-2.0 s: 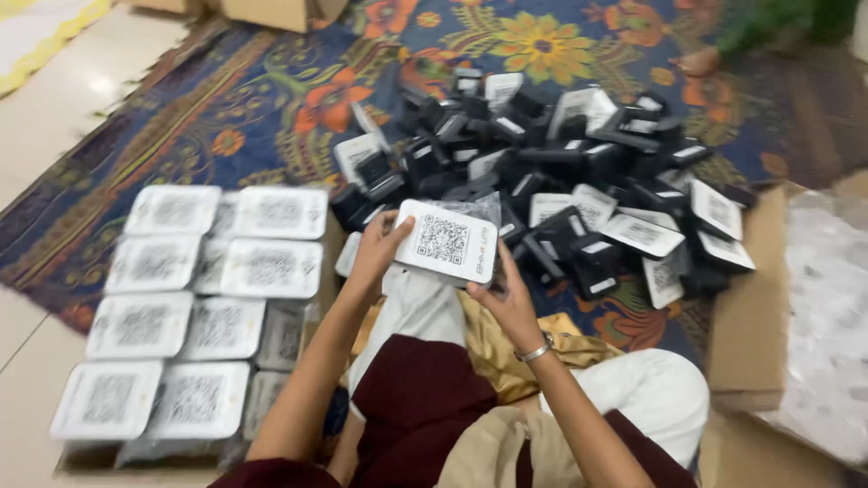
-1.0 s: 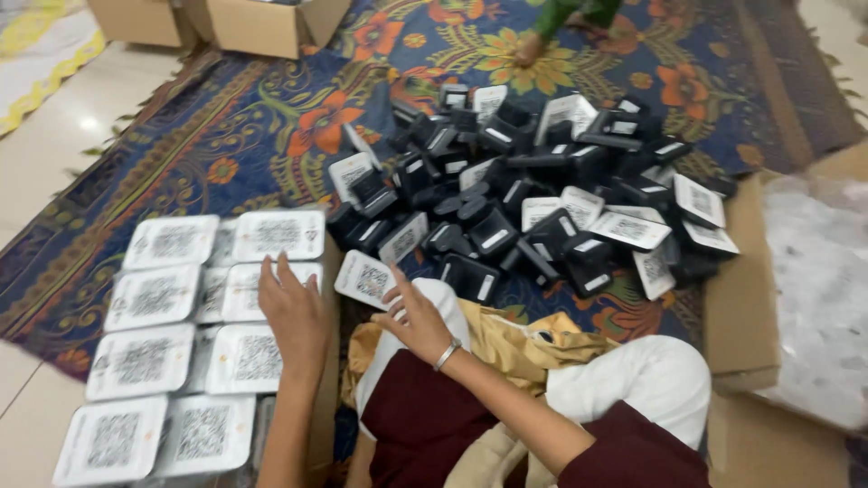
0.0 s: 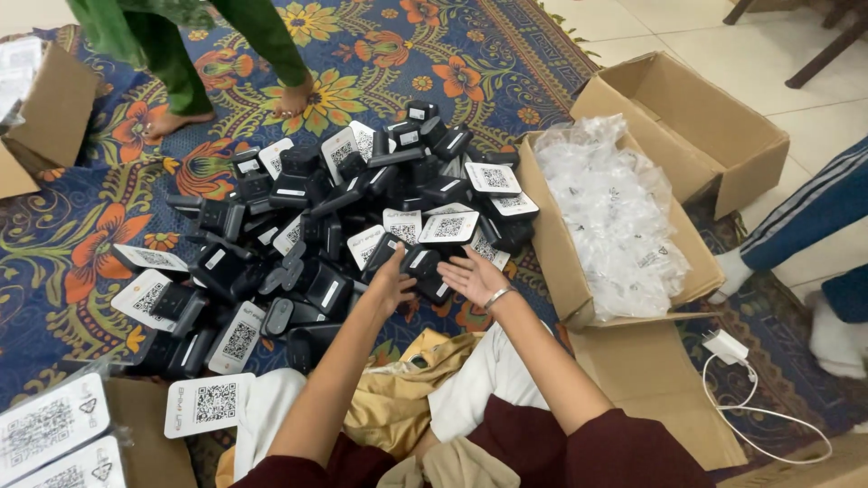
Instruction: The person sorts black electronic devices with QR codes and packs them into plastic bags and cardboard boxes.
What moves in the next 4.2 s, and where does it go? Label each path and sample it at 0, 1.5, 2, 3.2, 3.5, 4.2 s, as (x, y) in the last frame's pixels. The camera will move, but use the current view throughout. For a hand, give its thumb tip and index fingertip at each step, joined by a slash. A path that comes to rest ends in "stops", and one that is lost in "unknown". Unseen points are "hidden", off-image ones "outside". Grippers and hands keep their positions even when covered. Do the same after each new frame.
left hand: (398, 243)/(397, 258) (410, 294)/(393, 280) (369, 289)/(370, 266) (347, 295)/(358, 295) (339, 301)/(346, 302) (368, 279)/(354, 281)
right hand: (468, 246)/(451, 262) (428, 307)/(415, 278) (458, 259)/(450, 238) (505, 292)/(504, 289) (487, 314)/(471, 303) (502, 302)/(488, 272)

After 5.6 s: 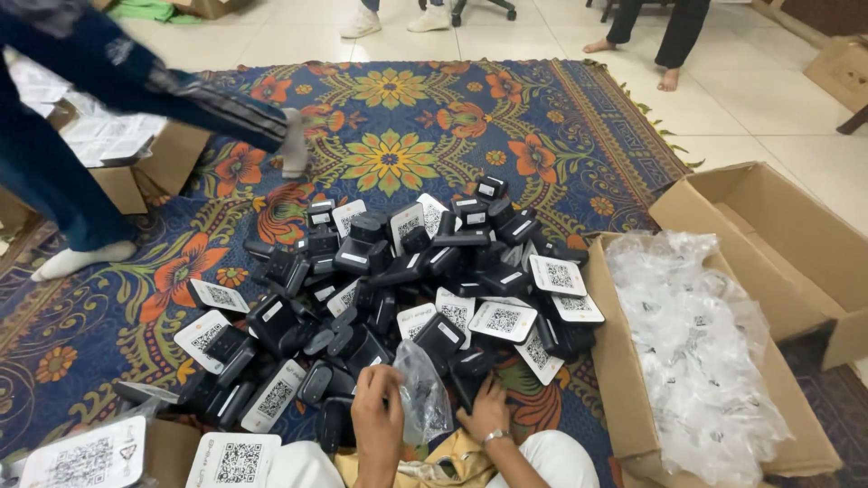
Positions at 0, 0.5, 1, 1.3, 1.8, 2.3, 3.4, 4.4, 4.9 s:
black QR code device: (471, 374) (471, 403) (562, 400) (537, 424) (514, 423) (506, 433) (421, 390) (471, 456) (441, 438)
clear plastic bag: (420, 390) (417, 398) (450, 402) (476, 427) (454, 416) (413, 401) (376, 359) (474, 442) (441, 424)
left hand: (393, 379)/(395, 376) (386, 376)/(391, 360) (425, 378)/(434, 359) (455, 392)/(464, 367) (464, 367)/(467, 348) (468, 396)/(481, 376) (487, 434)/(503, 413) (472, 425)/(478, 409) (430, 412)/(437, 375)
right hand: (459, 413)/(492, 373) (482, 422)/(491, 408) (609, 400)/(577, 388) (593, 402)/(557, 384) (562, 403)/(534, 400) (545, 407)/(533, 408) (476, 424)/(475, 395) (470, 401)/(473, 398) (439, 394)/(443, 387)

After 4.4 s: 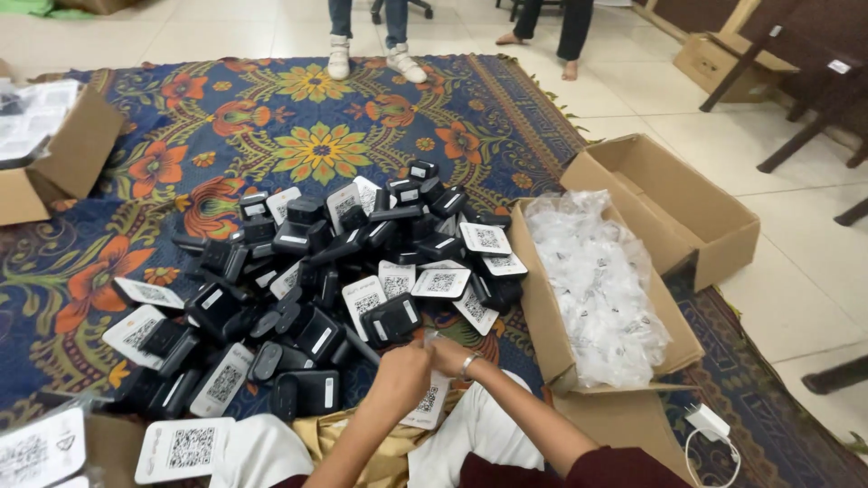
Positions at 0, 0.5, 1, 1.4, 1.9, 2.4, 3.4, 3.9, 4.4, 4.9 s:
black QR code device: (425, 400) (395, 394) (396, 388) (397, 389) (401, 388) (354, 349) (402, 400) (411, 393) (416, 391) (374, 369)
clear plastic bag: (426, 386) (394, 381) (394, 375) (394, 365) (401, 362) (344, 328) (401, 390) (411, 387) (416, 388) (374, 371)
left hand: (421, 364)/(425, 350) (383, 368)/(387, 333) (374, 355)/(373, 345) (366, 330)/(368, 322) (389, 344)/(376, 331) (301, 297)/(315, 310) (408, 370)/(404, 372) (418, 385)/(406, 359) (432, 375)/(422, 359) (340, 362)/(352, 368)
right hand: (420, 356)/(422, 355) (392, 357)/(395, 352) (401, 353)/(394, 346) (437, 332)/(427, 328) (409, 343)/(418, 325) (352, 289)/(348, 294) (415, 362)/(395, 359) (409, 361)/(410, 363) (430, 358)/(432, 368) (406, 387)/(409, 352)

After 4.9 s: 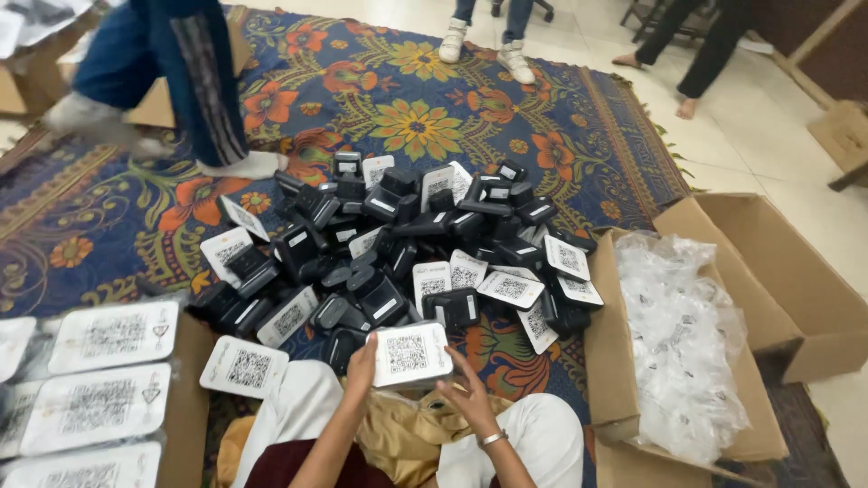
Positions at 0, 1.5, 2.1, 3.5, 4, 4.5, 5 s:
black QR code device: (411, 355) outside hidden hidden hidden hidden hidden
clear plastic bag: (411, 358) outside hidden hidden hidden hidden hidden
clear plastic bag: hidden hidden hidden (420, 355) (428, 373) (409, 374) (414, 368)
left hand: (379, 338)/(387, 347) (291, 349)/(293, 332) (561, 373)/(549, 339) (394, 336)/(392, 340) (392, 329)/(389, 340) (376, 335)/(380, 349) (377, 334)/(381, 341)
right hand: (438, 383)/(448, 350) (322, 355)/(303, 336) (582, 351)/(582, 337) (458, 368)/(478, 349) (477, 370)/(475, 364) (466, 364)/(447, 365) (450, 376)/(446, 375)

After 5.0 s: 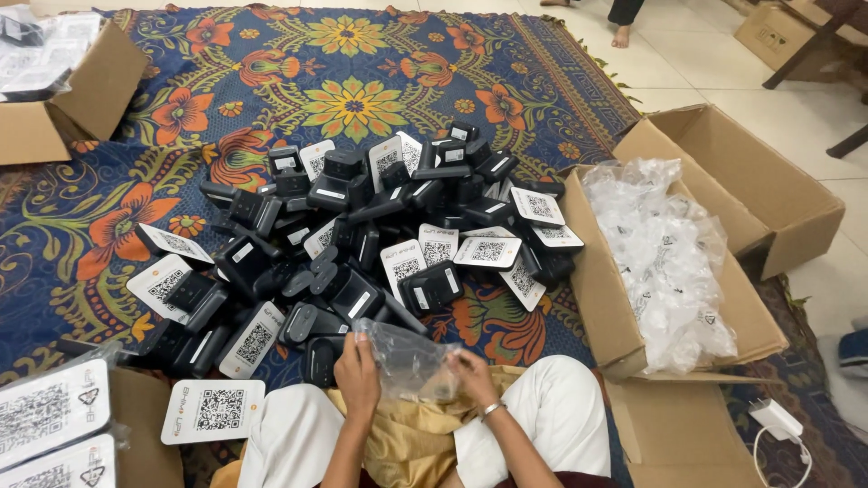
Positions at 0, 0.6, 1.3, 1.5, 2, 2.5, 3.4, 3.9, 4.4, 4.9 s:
black QR code device: (403, 313) (403, 313) (403, 313) (403, 313) (403, 313) (397, 310) (450, 308) (488, 306) (462, 311) (434, 311)
clear plastic bag: (407, 361) (410, 355) (422, 333) (402, 337) (334, 322) (364, 315) (378, 324) (424, 303) (418, 283) (376, 284)
left hand: (358, 335)/(365, 342) (342, 331)/(349, 338) (365, 333)/(342, 322) (457, 366)/(429, 338) (293, 340)/(301, 334) (339, 328)/(332, 324) (356, 332)/(354, 323) (405, 295)/(423, 269) (418, 303)/(440, 265) (461, 355)/(476, 319)
right hand: (447, 358)/(442, 359) (471, 345)/(464, 337) (457, 373)/(469, 334) (448, 407)/(454, 345) (457, 349)/(453, 337) (425, 320)/(423, 326) (476, 332)/(466, 326) (511, 333)/(499, 312) (493, 325)/(482, 306) (472, 337)/(468, 318)

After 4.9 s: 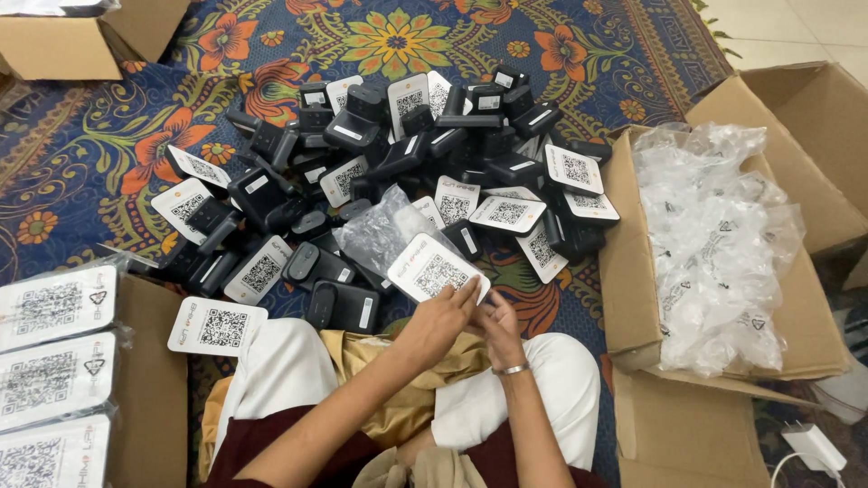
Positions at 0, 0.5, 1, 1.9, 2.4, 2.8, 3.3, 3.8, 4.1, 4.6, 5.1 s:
black QR code device: (435, 272) (444, 270) (436, 289) (418, 324) (421, 324) (422, 324) (420, 329) (428, 338) (430, 328) (348, 284) outside
clear plastic bag: (382, 237) (415, 247) (458, 291) (422, 303) (428, 291) (427, 296) (425, 313) (428, 334) (431, 322) (350, 286) outside
left hand: (453, 321)/(475, 287) (465, 336)/(494, 294) (467, 364)/(501, 315) (400, 269)/(438, 253) (378, 248)/(379, 227) (413, 278)/(409, 256) (424, 288)/(431, 280) (447, 318)/(443, 288) (447, 305)/(433, 294) (307, 272)/(331, 286) outside
right hand: (472, 305)/(474, 285) (479, 306)/(477, 289) (464, 307)/(476, 314) (474, 310)/(440, 287) (506, 244)/(511, 235) (450, 302)/(454, 277) (447, 277)/(441, 276) (443, 304)/(441, 306) (463, 298)/(461, 300) (363, 320)/(390, 266) (9, 470)/outside

